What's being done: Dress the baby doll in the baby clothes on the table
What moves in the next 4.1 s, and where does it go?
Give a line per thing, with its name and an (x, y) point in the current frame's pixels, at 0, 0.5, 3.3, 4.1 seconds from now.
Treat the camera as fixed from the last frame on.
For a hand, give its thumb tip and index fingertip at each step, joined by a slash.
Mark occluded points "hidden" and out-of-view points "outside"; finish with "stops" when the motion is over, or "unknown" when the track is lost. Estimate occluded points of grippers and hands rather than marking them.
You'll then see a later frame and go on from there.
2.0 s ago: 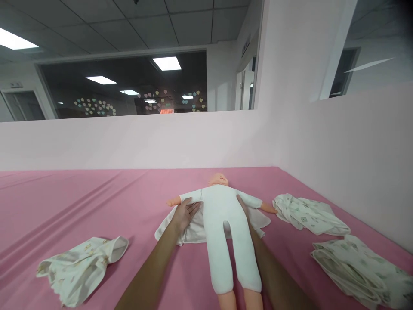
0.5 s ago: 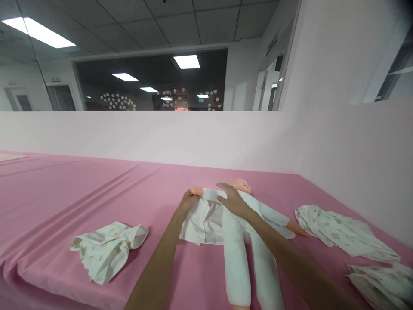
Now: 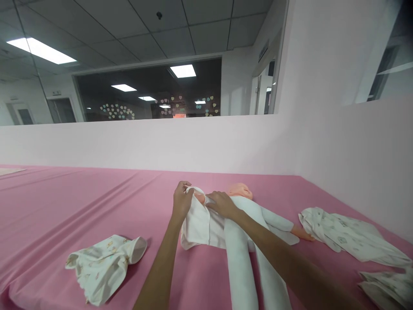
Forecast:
white baby shirt with orange print: (206, 224) (209, 231) (215, 215) (226, 216)
left hand: (192, 190)/(191, 186) (207, 193)/(209, 191) (220, 196)/(218, 193) (239, 200)/(234, 203)
right hand: (207, 204)/(207, 200) (208, 213)/(206, 215) (307, 243)/(303, 243) (292, 243)/(295, 248)

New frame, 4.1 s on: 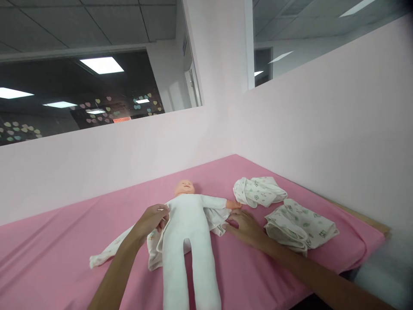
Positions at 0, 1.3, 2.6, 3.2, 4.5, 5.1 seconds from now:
baby doll with white cloth body: (187, 225) (179, 228) (174, 232) (177, 234) (180, 239) (180, 239)
white baby shirt with orange print: (161, 232) (207, 224) (207, 224) (208, 224) (174, 232) (177, 233)
left hand: (171, 209)/(169, 213) (217, 204)/(215, 198) (219, 196)/(216, 201) (214, 203)/(213, 204) (162, 227)/(162, 218) (164, 254)/(167, 242)
right hand: (224, 225)/(229, 227) (257, 178)/(256, 181) (224, 192)/(224, 197) (217, 198)/(213, 196) (182, 233)/(185, 231) (199, 263)/(195, 272)

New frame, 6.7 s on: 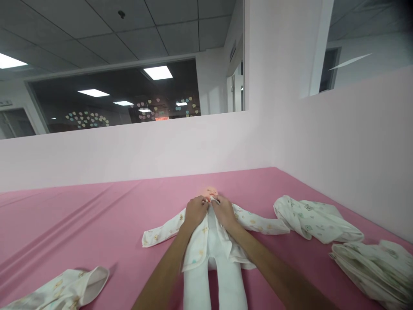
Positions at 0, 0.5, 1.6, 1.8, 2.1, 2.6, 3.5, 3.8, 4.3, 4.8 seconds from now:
left hand: (205, 202)/(208, 206) (205, 200)/(208, 204) (206, 207)/(206, 210) (206, 206)/(207, 209) (206, 208)/(204, 213) (204, 204)/(201, 212) (206, 205)/(210, 204) (203, 204)/(208, 201) (206, 202)/(206, 208) (207, 204)/(206, 211)
right hand: (214, 200)/(212, 206) (213, 200)/(210, 203) (211, 206)/(205, 207) (212, 205)/(205, 205) (210, 206)/(204, 206) (209, 211)/(209, 220) (215, 200)/(213, 207) (215, 200)/(212, 205) stops

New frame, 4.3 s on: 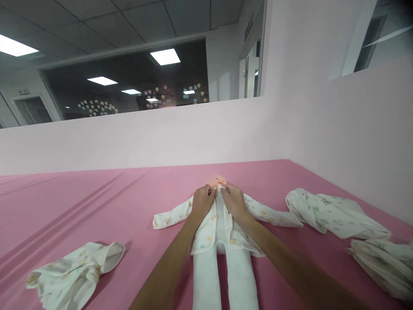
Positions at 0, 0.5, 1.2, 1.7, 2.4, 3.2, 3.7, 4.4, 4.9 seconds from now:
left hand: (215, 190)/(214, 195) (216, 192)/(215, 198) (215, 192)/(215, 198) (212, 192)/(212, 201) (214, 190)/(213, 198) (211, 204)/(215, 207) (209, 201)/(212, 209) (212, 199)/(213, 206) (213, 206)/(215, 208)
right hand: (223, 189)/(218, 190) (223, 188)/(220, 190) (222, 190)/(217, 192) (219, 199)/(211, 203) (220, 199)/(213, 199) (229, 202)/(227, 208) (226, 201)/(223, 207) (225, 200)/(220, 201) (222, 202)/(217, 201)

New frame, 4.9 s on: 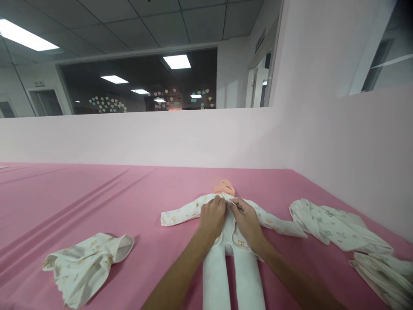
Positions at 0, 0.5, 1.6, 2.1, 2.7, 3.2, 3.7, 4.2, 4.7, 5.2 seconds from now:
white baby shirt with orange print: (228, 219) (228, 219) (228, 220) (227, 216) (230, 212) (232, 209) (232, 211) (232, 213) (231, 215) (230, 216)
left hand: (221, 207)/(223, 209) (222, 208)/(223, 214) (221, 202)/(222, 210) (220, 230)/(224, 229) (218, 231)/(220, 231) (219, 219)/(223, 219) (226, 219)/(228, 224) (226, 222)/(229, 226) (223, 227)/(225, 232) (228, 217)/(227, 227)
right hand: (231, 203)/(226, 203) (230, 210)/(222, 203) (231, 216)/(223, 201) (237, 223)/(233, 217) (244, 222)/(239, 221) (244, 217)/(240, 221) (240, 217)/(233, 216) (238, 219)/(231, 216) (236, 226)/(225, 222) (234, 230)/(223, 221)

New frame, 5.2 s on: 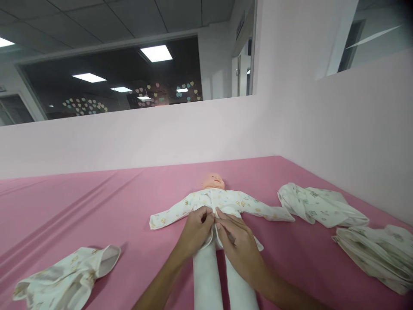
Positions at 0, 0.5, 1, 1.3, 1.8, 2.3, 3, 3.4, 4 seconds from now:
white baby shirt with orange print: (216, 213) (216, 213) (217, 213) (216, 213) (215, 214) (215, 214) (216, 194) stops
left hand: (214, 214)/(214, 224) (213, 214)/(214, 223) (213, 212)/(213, 222) (215, 212)/(214, 223) (212, 213)/(214, 222) (209, 254)/(213, 237) (188, 201)/(192, 201) (186, 220)/(190, 219) (191, 227)/(193, 229)
right hand: (221, 227)/(210, 219) (222, 226)/(214, 210) (221, 226)/(215, 211) (221, 225)/(215, 209) (220, 229)/(217, 208) (231, 247)/(225, 227) (232, 187)/(233, 191) (241, 203)/(245, 210) (242, 224)/(247, 228)

